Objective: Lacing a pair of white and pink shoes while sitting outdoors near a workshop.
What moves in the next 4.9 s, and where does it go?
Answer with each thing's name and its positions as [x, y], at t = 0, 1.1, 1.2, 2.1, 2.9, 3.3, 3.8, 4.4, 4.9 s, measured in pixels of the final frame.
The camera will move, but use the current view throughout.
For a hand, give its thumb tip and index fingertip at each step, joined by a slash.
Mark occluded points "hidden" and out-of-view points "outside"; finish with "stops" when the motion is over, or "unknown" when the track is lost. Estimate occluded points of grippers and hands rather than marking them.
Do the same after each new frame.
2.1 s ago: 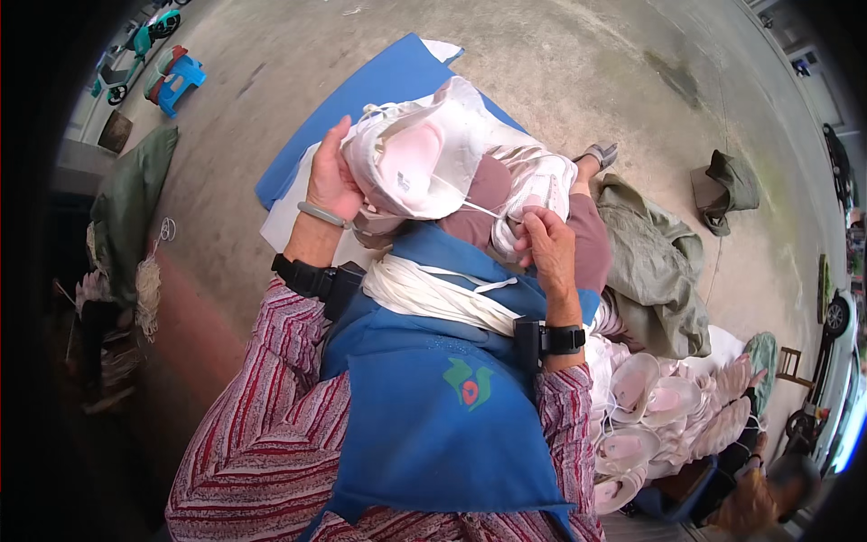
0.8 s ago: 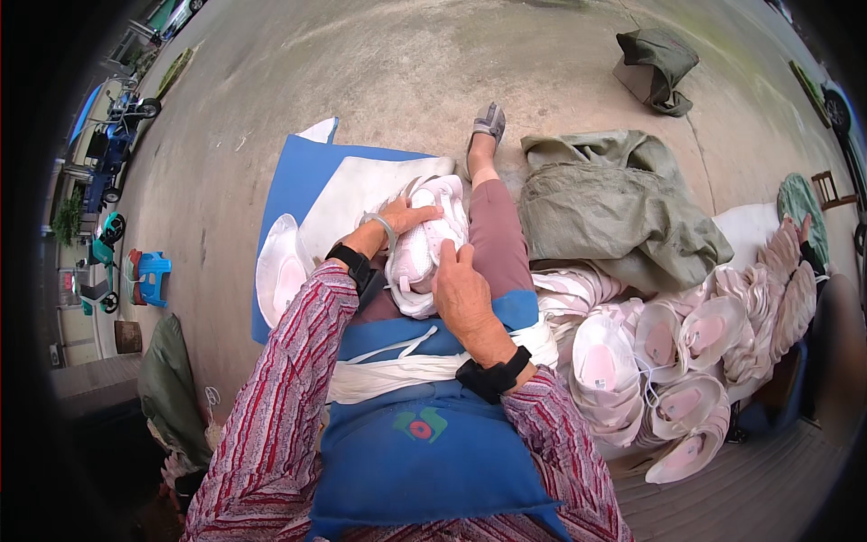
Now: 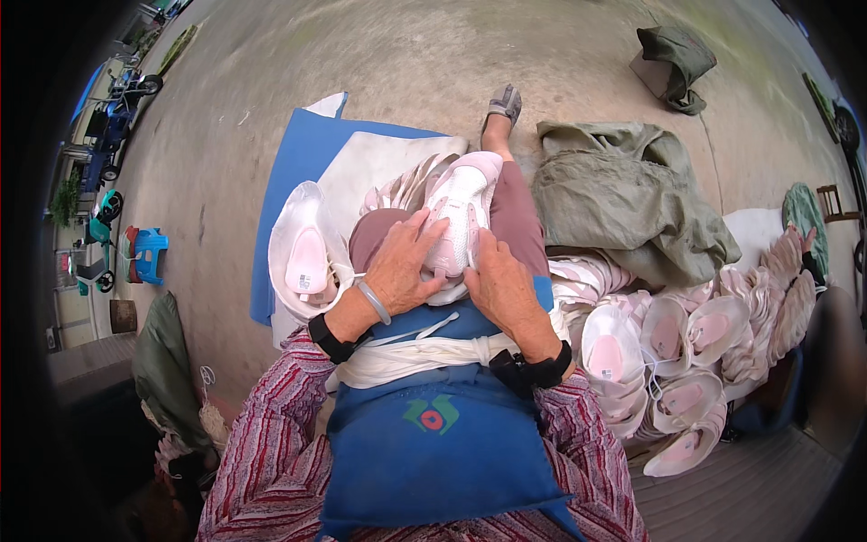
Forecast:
white flat shoelace: hidden hidden hidden hidden [535, 328] [539, 316] [673, 309] [575, 274] [455, 276]
left hand: [438, 278]/[442, 219] [436, 278]/[440, 247] [441, 295]/[440, 286] [488, 351]/[493, 331] [523, 339]/[523, 332] [514, 329]/[517, 316] [560, 352]/[555, 344] [567, 265]/[569, 296] [331, 160]/[345, 179]
right hand: [473, 271]/[485, 236] [527, 269]/[525, 265] [541, 312]/[541, 308] [521, 345]/[521, 340] [546, 330]/[540, 325] [561, 315]/[559, 306] [768, 273]/[765, 263] [565, 294]/[548, 279] [570, 320]/[570, 326]

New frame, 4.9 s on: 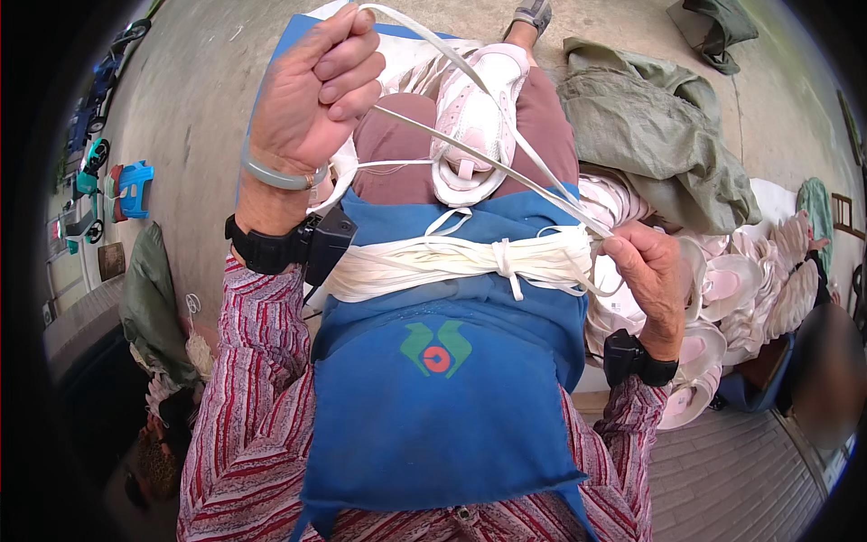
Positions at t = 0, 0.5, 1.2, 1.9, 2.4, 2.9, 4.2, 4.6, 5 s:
white flat shoelace: [481, 156] [390, 176] [424, 169] [463, 168] [457, 152] [427, 157] [437, 152] stops
left hand: [337, 11]/[351, 31] [205, 162]/[214, 177] [419, 125]/[443, 163] [405, 75]/[429, 86] [377, 101]/[400, 93] [390, 116]/[407, 111] [390, 106]/[406, 106] stops
right hand: [605, 234]/[602, 242] [564, 164]/[566, 153] [424, 216]/[409, 200] [545, 150]/[546, 136] [580, 168]/[566, 148] [569, 418]/[537, 387] outside/[584, 533] outside/[608, 537] [648, 514]/[647, 484]

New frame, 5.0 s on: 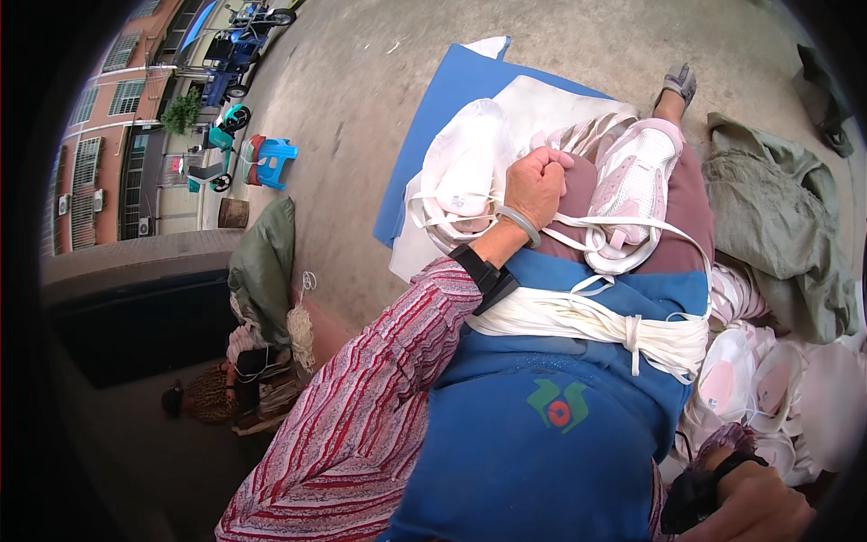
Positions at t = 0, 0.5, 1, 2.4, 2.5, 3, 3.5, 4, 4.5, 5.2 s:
white flat shoelace: [593, 221] [589, 208] [587, 201] [588, 217] [589, 217] [585, 222] [586, 224] [552, 221] [642, 202] [634, 197]
left hand: [555, 165]/[569, 165] [545, 158]/[559, 158] [542, 153]/[555, 152] [550, 161]/[563, 159] [549, 160]/[563, 159] [548, 162]/[558, 156] [463, 105]/[472, 95] [326, 101]/[341, 82] [626, 196]/[639, 186] [565, 157]/[579, 149]
right hand: outside outside outside outside outside [709, 299]/[711, 284] [674, 325]/[675, 310] [681, 299]/[682, 276] [671, 230]/[669, 231] [702, 257]/[700, 235]

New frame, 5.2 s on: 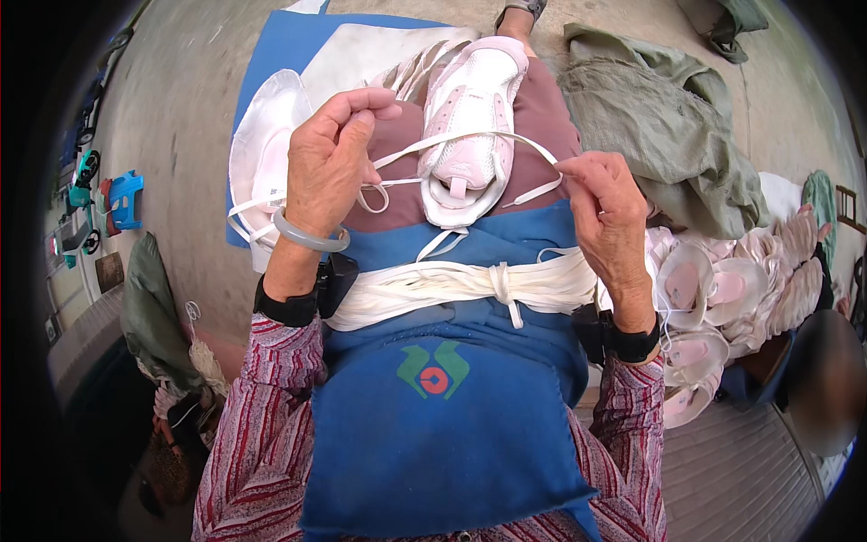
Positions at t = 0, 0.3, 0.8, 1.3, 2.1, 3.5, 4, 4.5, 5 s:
white flat shoelace: [467, 134] [454, 135] [472, 129] [478, 127] [476, 130] [476, 133] [466, 133] [417, 148] [421, 129]
left hand: [369, 111]/[388, 95] [385, 98]/[399, 85] [463, 102]/[457, 93] [468, 102]/[469, 89] [470, 100]/[467, 91] [461, 95]/[456, 88] [456, 95]/[448, 92] [419, 89]/[420, 96] [401, 109]/[417, 111]
right hand: [568, 184]/[562, 160] [536, 204]/[532, 192] [520, 119]/[517, 114] [511, 107]/[516, 105] [502, 107]/[508, 104] [506, 110]/[509, 88] [534, 98]/[537, 88] [439, 93]/[437, 80] [445, 122]/[440, 127]

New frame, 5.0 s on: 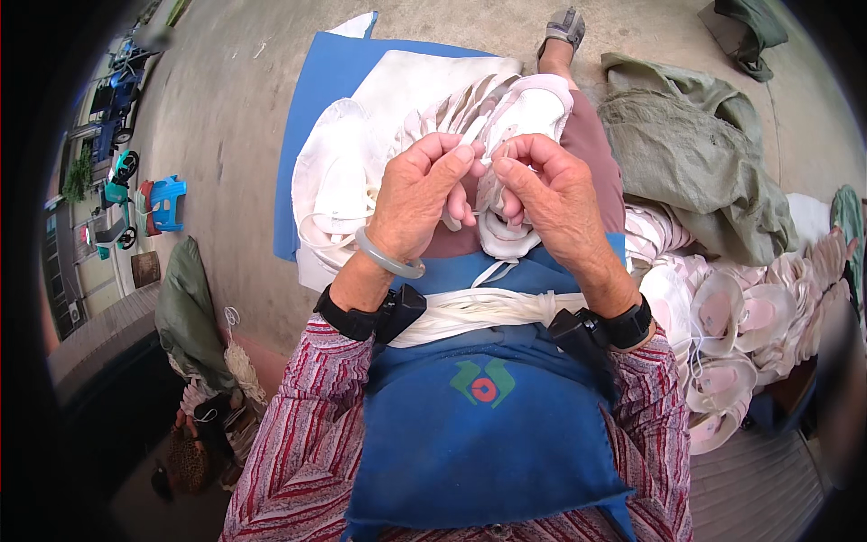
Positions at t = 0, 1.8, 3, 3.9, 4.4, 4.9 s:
stack of white and pink shoe uppers with mesh tongue: [522, 142] [519, 163] stops
white flat shoelace: [481, 165] [267, 150] [475, 224] [517, 134] [521, 132] [524, 132]
right hand: [503, 161]/[498, 165] [544, 171]/[544, 165] [806, 245]/[791, 235] [562, 158]/[569, 154] [587, 140]/[580, 125] [570, 150]/[569, 145]

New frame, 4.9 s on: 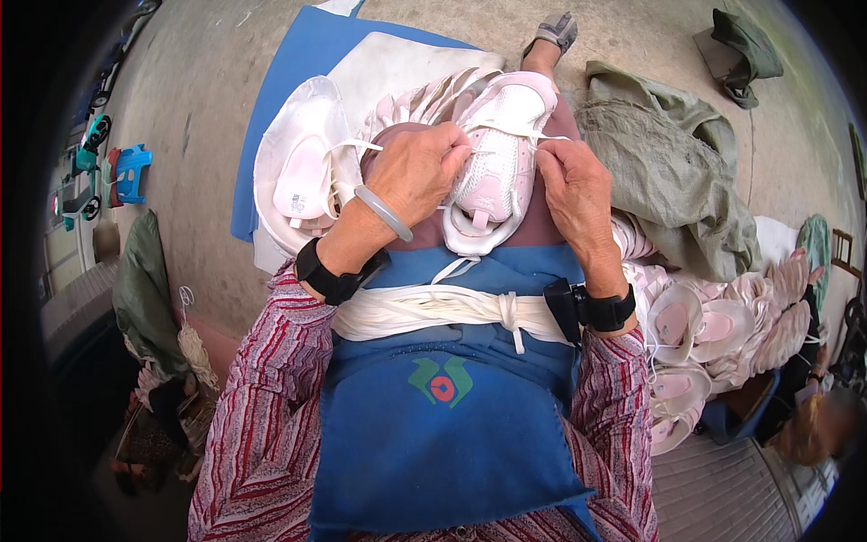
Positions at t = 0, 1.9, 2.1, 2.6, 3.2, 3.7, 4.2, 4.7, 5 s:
white flat shoelace: [501, 130] [503, 135] [506, 134] [511, 133] [505, 143] [506, 137] [494, 134] [483, 130] [485, 132]
left hand: [465, 149]/[456, 149] [475, 120]/[467, 121] [485, 118]/[473, 111] [488, 136]/[477, 114] [470, 149]/[472, 135] [474, 145]/[481, 111] [473, 146]/[479, 113] [476, 142]/[476, 112] [472, 142]/[479, 121]
right hand: [545, 153]/[545, 148] [534, 134]/[539, 140] [532, 134]/[538, 137] [519, 166]/[547, 137] [530, 171]/[532, 149] [527, 172]/[527, 147] [508, 157]/[509, 150] [484, 146]/[494, 141] [484, 144]/[496, 142]

